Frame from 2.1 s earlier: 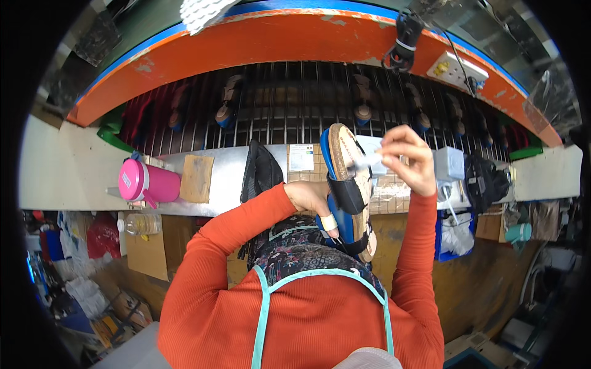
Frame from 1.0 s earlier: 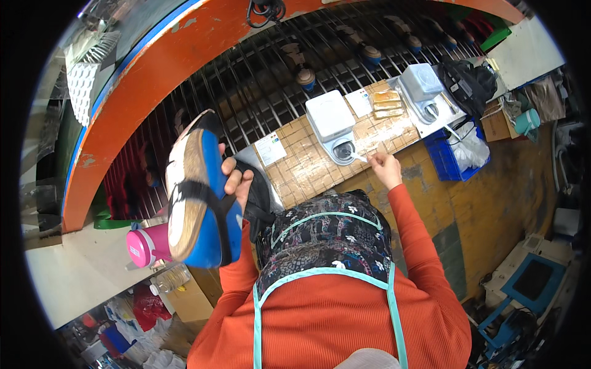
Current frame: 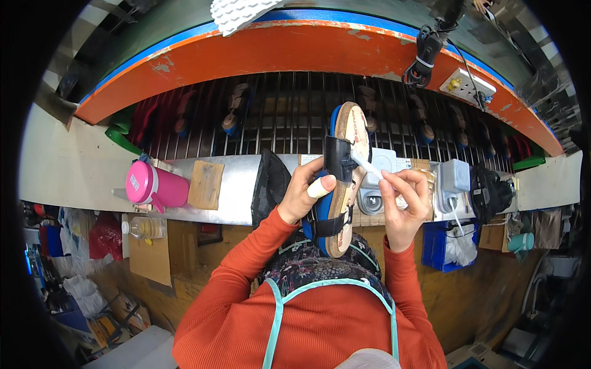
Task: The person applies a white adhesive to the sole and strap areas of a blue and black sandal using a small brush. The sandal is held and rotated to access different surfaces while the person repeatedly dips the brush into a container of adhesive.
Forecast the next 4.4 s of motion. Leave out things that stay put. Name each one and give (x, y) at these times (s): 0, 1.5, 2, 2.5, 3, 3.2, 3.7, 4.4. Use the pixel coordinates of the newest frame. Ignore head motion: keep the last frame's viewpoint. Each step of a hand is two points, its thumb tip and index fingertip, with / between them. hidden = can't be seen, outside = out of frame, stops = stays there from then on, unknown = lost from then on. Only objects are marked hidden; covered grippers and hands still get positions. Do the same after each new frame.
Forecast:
black-strapped sandal on blue last: (342, 180) (349, 184) (345, 184) (330, 176) (333, 174) (333, 171) (331, 164) (327, 173)
small white glue brush: (369, 168) (385, 166) (377, 184) (355, 184) (361, 167) (357, 176) (357, 196) (358, 197)
left hand: (333, 179)/(342, 164) (346, 179)/(352, 163) (335, 158)/(354, 176) (313, 152)/(334, 161) (323, 160)/(329, 166) (323, 154)/(330, 164) (316, 142)/(332, 148) (309, 147)/(326, 149)
right hand: (380, 183)/(385, 173) (395, 174)/(400, 165) (388, 186)/(393, 176) (366, 198)/(368, 189) (373, 180)/(380, 171) (364, 190)/(372, 180) (365, 205)/(370, 196) (370, 208)/(372, 200)

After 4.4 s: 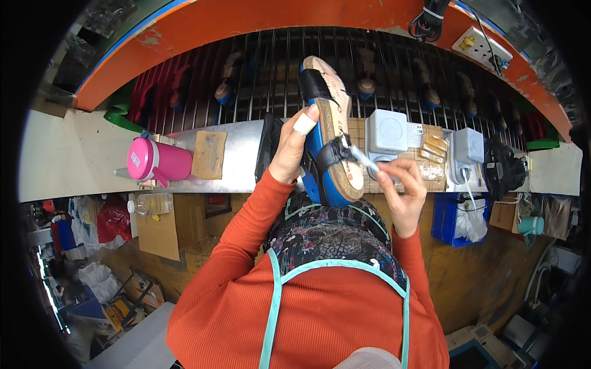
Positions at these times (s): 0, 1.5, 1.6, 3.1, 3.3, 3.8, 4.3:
black-strapped sandal on blue last: (331, 134) (334, 138) (334, 138) (324, 130) (315, 126) (299, 89) (284, 99)
black-strapped sandal on blue last: (367, 74) (367, 74) (367, 74) (367, 74) (367, 74) (367, 74) (354, 78)
small white glue brush: (366, 161) (368, 172) (368, 172) (364, 90) (356, 97) hidden hidden
left hand: (310, 106)/(330, 109) (321, 97)/(341, 105) (323, 98)/(343, 107) (297, 102)/(326, 115) (288, 101)/(319, 106) (278, 79)/(301, 78) (262, 91)/(275, 88)
right hand: (379, 173)/(381, 164) (377, 180)/(380, 169) (376, 178)/(379, 167) (378, 107)/(381, 98) (367, 107)/(369, 99) (365, 79)/(366, 79) (347, 83)/(355, 75)

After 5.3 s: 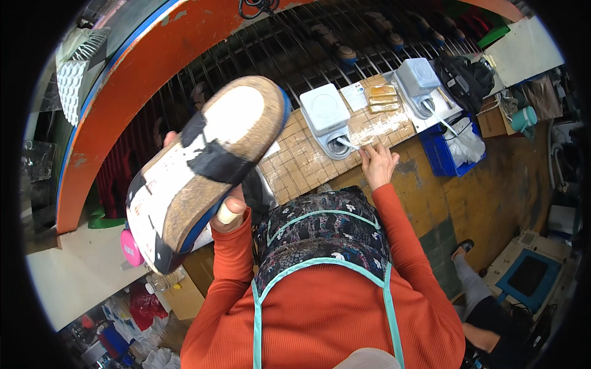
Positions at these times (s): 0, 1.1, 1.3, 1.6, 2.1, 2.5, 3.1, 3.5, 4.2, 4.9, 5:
black-strapped sandal on blue last: (208, 173) (253, 186) (228, 194) (160, 231) (155, 217) (127, 222) (131, 218) (96, 270) (157, 188) (160, 131) (163, 124)
small white glue brush: (351, 145) (359, 148) (361, 124) (328, 146) (296, 97) (299, 95) (305, 117) (312, 125) (295, 113) (305, 129) (299, 115)
left hand: (237, 209)/(170, 136) (281, 144)/(242, 134) (285, 130)/(257, 125) (299, 129)/(250, 138) (292, 143)/(264, 154) (286, 140)/(259, 147) (291, 139)/(252, 136) (289, 129)/(245, 137) (279, 129)/(254, 137) (271, 115)/(247, 118) (271, 115)/(247, 117)
right hand: (361, 151)/(363, 151) (365, 152)/(368, 150) (381, 139)/(389, 130) (347, 156)/(347, 141) (318, 113)/(317, 95) (320, 102)/(320, 86) (327, 123)/(324, 105) (330, 133)/(327, 120) (320, 126)/(322, 111) (321, 133)/(320, 119) (320, 124)/(318, 109)

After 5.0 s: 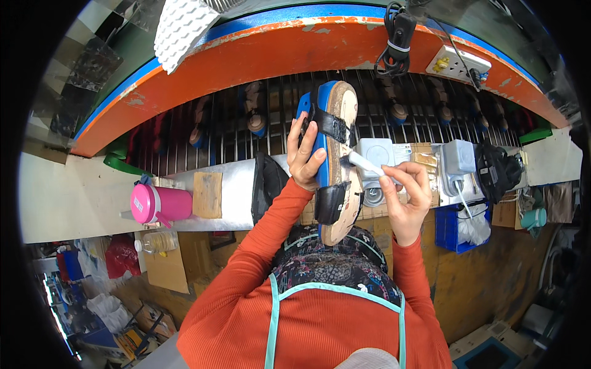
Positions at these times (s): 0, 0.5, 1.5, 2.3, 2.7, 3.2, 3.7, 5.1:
black-strapped sandal on blue last: (336, 162) (335, 158) (332, 157) (339, 162) (340, 158) (336, 156) (337, 156) (341, 183)
small white glue brush: (368, 165) (362, 184) (367, 170) (364, 206) (376, 202) (371, 185) (371, 184) (362, 163)
left hand: (340, 152)/(326, 148) (337, 147)/(324, 142) (334, 149)/(324, 140) (340, 146)/(334, 129) (334, 144)/(332, 119) (327, 145)/(328, 122) (328, 145)/(327, 118) (336, 230)/(348, 194)
right hand: (381, 179)/(385, 168) (377, 189)/(380, 179) (379, 184)/(383, 174) (381, 205)/(384, 195) (384, 215)/(386, 205) (382, 201)/(385, 193) (379, 196)/(383, 186) (369, 171)/(370, 160)

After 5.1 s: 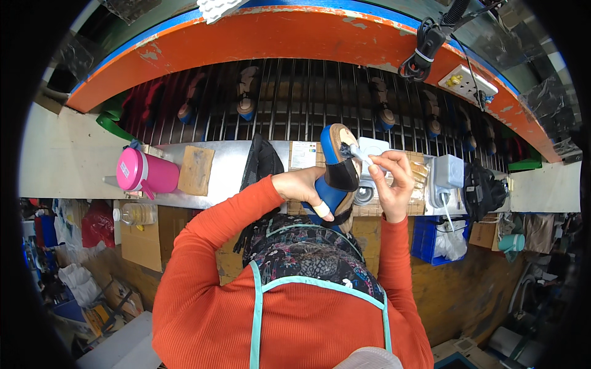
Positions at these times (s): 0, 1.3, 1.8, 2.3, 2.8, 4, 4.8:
black-strapped sandal on blue last: (338, 175) (280, 172) (270, 173) (324, 175) (335, 182) (332, 172) (331, 172)
small white glue brush: (364, 158) (373, 202) (371, 204) (384, 194) (367, 169) (372, 154) (369, 154)
left hand: (328, 220)/(342, 187) (236, 132)/(315, 144) (246, 141)/(293, 154) (310, 145)/(332, 148) (331, 164)/(336, 162) (332, 154)/(327, 159) (326, 143)/(331, 148)
right hand: (369, 166)/(372, 156) (378, 211)/(379, 211) (376, 206)/(377, 207) (388, 204)/(388, 201) (378, 186)/(383, 175) (384, 166)/(388, 157) (380, 173)/(385, 162)

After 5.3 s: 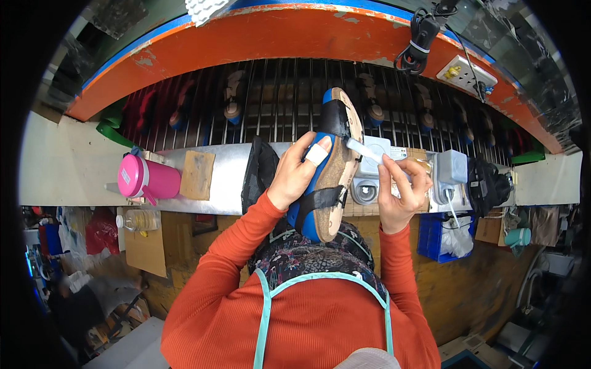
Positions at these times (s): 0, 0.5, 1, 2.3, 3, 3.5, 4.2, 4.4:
black-strapped sandal on blue last: (328, 166) (331, 159) (330, 153) (321, 163) (318, 165) (320, 160) (300, 150) (298, 149)
small white glue brush: (367, 152) (361, 167) (353, 176) (359, 170) (365, 153) (363, 161) (343, 189) (340, 186)
left hand: (327, 142)/(324, 143) (330, 134)/(326, 140) (332, 128)/(324, 131) (309, 134)/(332, 133) (303, 143)/(321, 140) (308, 141)/(322, 136) (294, 133)/(296, 129) (295, 137)/(295, 131)
right hand: (378, 167)/(386, 155) (374, 178)/(380, 168) (370, 186)/(373, 176) (374, 173)/(372, 166) (372, 167)/(372, 159) (372, 172)/(372, 165) (354, 202)/(353, 194) (352, 198)/(352, 190)

